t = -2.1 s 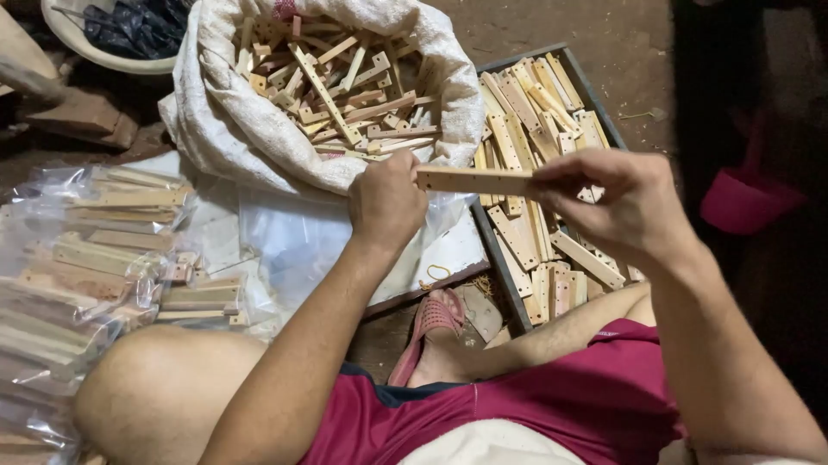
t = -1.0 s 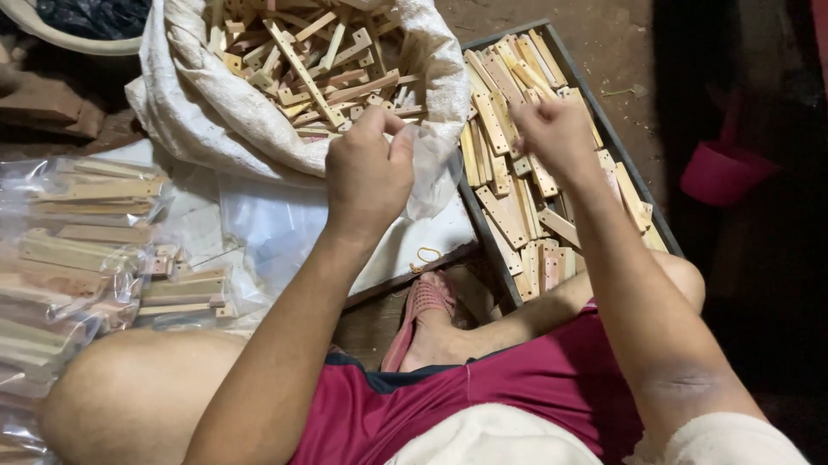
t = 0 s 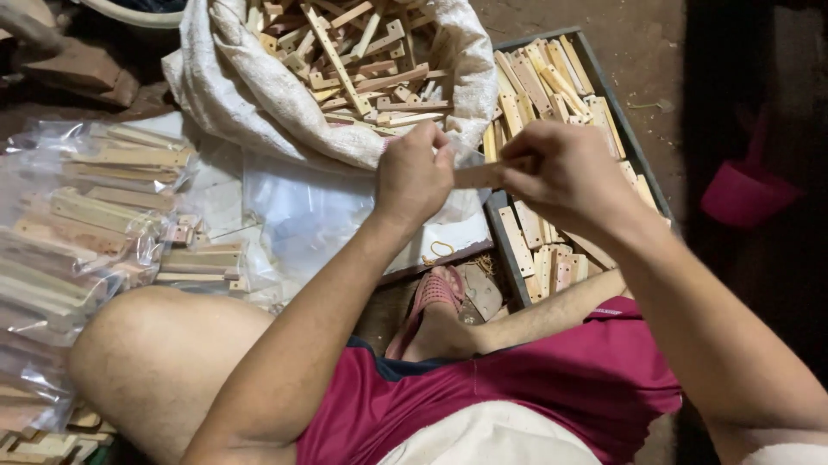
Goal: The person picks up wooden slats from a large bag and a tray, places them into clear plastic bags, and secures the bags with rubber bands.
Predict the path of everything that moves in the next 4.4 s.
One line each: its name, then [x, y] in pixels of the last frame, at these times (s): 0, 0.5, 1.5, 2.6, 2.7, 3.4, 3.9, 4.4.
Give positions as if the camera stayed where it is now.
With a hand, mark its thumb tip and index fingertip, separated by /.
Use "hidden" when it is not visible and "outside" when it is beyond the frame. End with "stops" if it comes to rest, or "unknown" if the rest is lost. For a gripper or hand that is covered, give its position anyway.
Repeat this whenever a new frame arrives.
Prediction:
clear plastic bag: [458, 196] [453, 188] [491, 82] [322, 160] [322, 158] [313, 163] [339, 179] [300, 202]
flat wooden slat with holes: [481, 176] [445, 168] [369, 166] hidden hidden hidden hidden hidden
long pale wooden slat: [335, 59] [335, 59] [335, 59] [335, 59] [335, 59] outside [341, 146] [354, 173]
left hand: [450, 153]/[450, 149] [452, 159]/[452, 160] [380, 107]/[379, 106] [291, 146]/[293, 148] [289, 147]/[290, 148] [281, 137]/[286, 138] [311, 152]/[312, 157] [362, 172]/[360, 175]
right hand: [500, 175]/[499, 159] [462, 172]/[487, 151] outside [370, 69]/[378, 81] [374, 99]/[381, 98] [425, 55]/[414, 56] [388, 138]/[399, 149] [436, 156]/[441, 182]

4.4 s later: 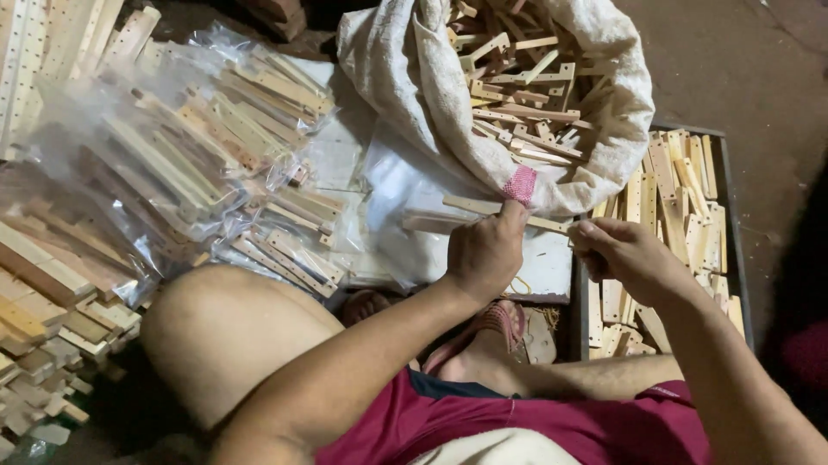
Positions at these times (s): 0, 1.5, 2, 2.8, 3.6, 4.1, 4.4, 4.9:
clear plastic bag: [446, 222] [511, 201] [509, 200] [495, 183] [490, 206] [467, 219] [480, 187] [491, 176]
long pale wooden slat: [507, 214] [653, 213] [561, 261] stops
long reddish wooden slat: hidden hidden hidden [530, 120] [559, 181] [503, 192] [473, 198] [486, 188]
left hand: [521, 219]/[515, 220] [505, 173]/[506, 176] [501, 170]/[505, 174] [481, 161]/[484, 161] [483, 170]/[482, 175] [477, 165]/[479, 169] [459, 161]/[460, 167] [473, 157]/[475, 157]
right hand: [583, 225]/[579, 252] [614, 264]/[611, 264] [558, 294]/[555, 299] [574, 136]/[569, 119] [619, 194]/[615, 192] [463, 189]/[471, 206] [529, 117]/[528, 125] [592, 161]/[590, 146]

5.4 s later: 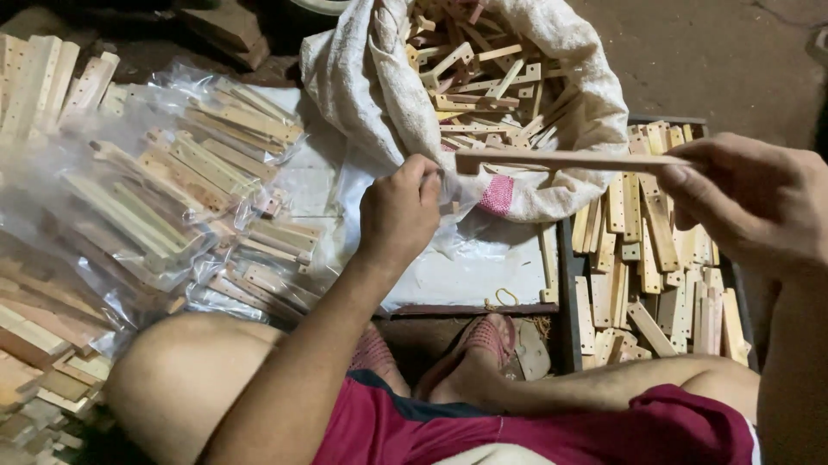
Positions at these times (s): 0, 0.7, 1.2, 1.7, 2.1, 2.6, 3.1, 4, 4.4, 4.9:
clear plastic bag: [455, 200] [440, 229] [443, 207] [518, 173] [521, 217] [563, 209] [514, 209] [255, 146] [205, 124] [227, 128]
long reddish wooden slat: hidden hidden [419, 247] [498, 237] [479, 256] [529, 245] [460, 263] hidden hidden hidden
long brown wooden slat: [569, 160] [484, 209] [426, 242] [525, 238] [500, 258] [552, 244] [485, 251] hidden hidden hidden
left hand: [434, 180]/[433, 178] [428, 180]/[432, 182] [422, 147]/[431, 153] [542, 198]/[518, 194] [510, 226]/[493, 221] [552, 181]/[549, 182] [543, 116]/[535, 138] [272, 153]/[267, 162] [221, 164]/[226, 172] [368, 146]/[380, 126]
right hand: [669, 176]/[663, 174] [441, 190]/[440, 204] [459, 179]/[446, 185] [596, 136]/[572, 159] [737, 85]/[720, 80] [569, 146]/[559, 182] [434, 297]/[433, 271] [285, 174]/[305, 157] [242, 154]/[253, 141] [340, 164]/[336, 120]

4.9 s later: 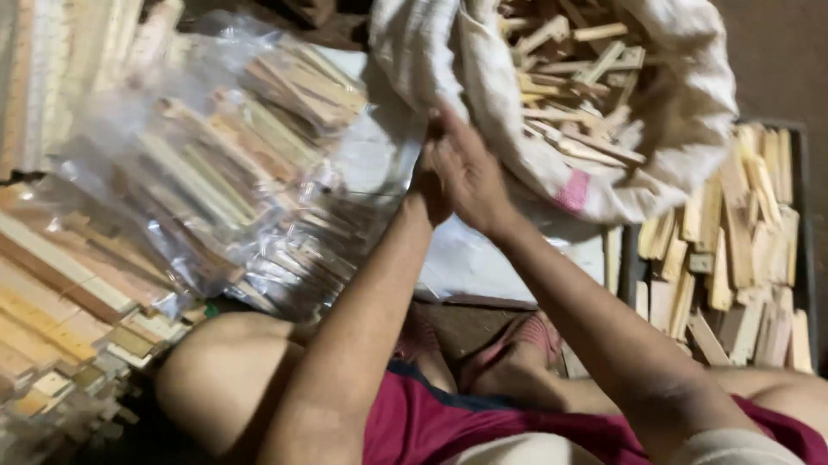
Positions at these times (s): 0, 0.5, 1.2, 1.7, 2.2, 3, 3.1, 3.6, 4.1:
clear plastic bag: hidden [480, 223] [502, 227] [593, 214] [571, 203] [590, 234] [597, 238] [580, 234] [591, 240]
left hand: [458, 133]/[472, 113] [458, 168]/[450, 176] [468, 209]/[465, 205] [616, 211]/[622, 202] [598, 174]/[583, 151] [647, 201]/[583, 152] [675, 198]/[598, 202] [597, 214]/[590, 216] [610, 213]/[599, 214]
right hand: [440, 152]/[444, 105] [522, 249]/[535, 242] [560, 224]/[552, 229] [603, 205]/[656, 134] [598, 216]/[600, 213] [643, 195]/[644, 203] [640, 198]/[640, 206] [644, 225]/[662, 214] [648, 231]/[651, 208]

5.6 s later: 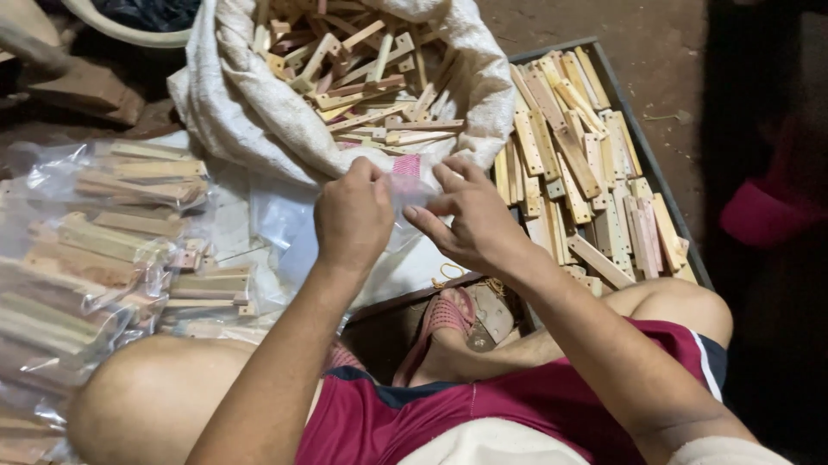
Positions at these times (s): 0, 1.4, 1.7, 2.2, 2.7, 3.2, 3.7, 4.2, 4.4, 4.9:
clear plastic bag: [406, 207] [527, 187] [523, 194] [524, 189] [527, 188] [515, 201] [506, 199] [383, 185] [367, 173] [310, 200]
flat yellowish wooden slat: hidden [537, 182] hidden hidden hidden hidden hidden [392, 177] [390, 169] hidden
flat tan wooden slat: [577, 161] hidden hidden [583, 163] [628, 142] [523, 194] [460, 186] [374, 176] [349, 176] hidden
left hand: [384, 185]/[381, 187] [513, 150]/[514, 150] [524, 150]/[527, 152] [511, 151]/[513, 155] [507, 159]/[507, 165] [518, 166]/[519, 162] [505, 147]/[510, 150] [300, 168]/[304, 159] [264, 160]/[268, 154] [282, 168]/[286, 174]
right hand: [413, 210]/[427, 220] [551, 170]/[562, 177] [536, 180]/[552, 212] [584, 191]/[608, 175] [693, 144]/[694, 132] [518, 211]/[524, 200] [509, 170]/[487, 183] [481, 115]/[476, 122] [469, 93]/[458, 99] [391, 110]/[397, 115]

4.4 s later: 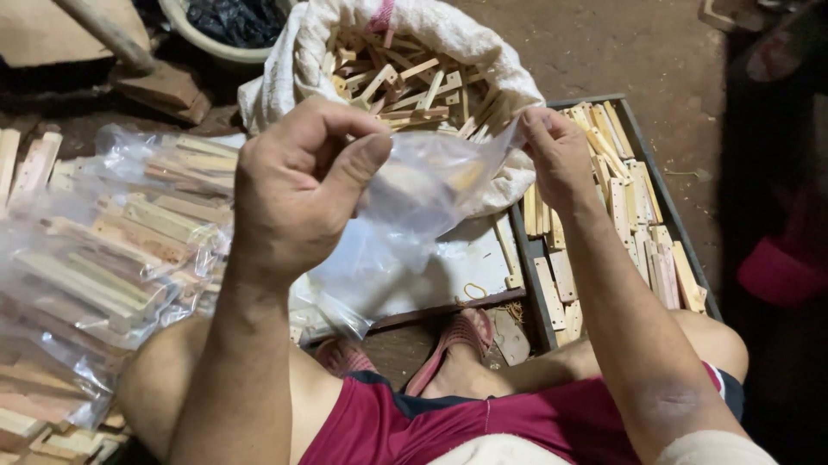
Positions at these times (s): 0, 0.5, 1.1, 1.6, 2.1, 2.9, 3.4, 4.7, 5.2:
clear plastic bag: [437, 178] [379, 198] [373, 177] [396, 186] [441, 206] [431, 189] [433, 176] [438, 203] [453, 177]
long greenish wooden slat: hidden hidden [450, 136] [479, 127] [460, 173] [432, 180] [431, 169] hidden [451, 156]
thin wooden slat: hidden hidden hidden hidden [448, 154] [461, 144] [494, 85] hidden [441, 185]
left hand: [385, 149]/[385, 146] [358, 167]/[361, 172] [355, 158]/[362, 161] [377, 167]/[375, 169] [429, 166]/[424, 171] [419, 167]/[420, 172] [418, 156]/[421, 159] [436, 170]/[435, 170] [428, 141]/[432, 146]
right hand: [528, 119]/[515, 124] [439, 130]/[442, 136] [442, 129]/[447, 137] [553, 157]/[545, 148] [493, 154]/[492, 151] [484, 156]/[483, 144] [494, 117]/[485, 117] [429, 188]/[439, 177] [426, 227]/[461, 143]

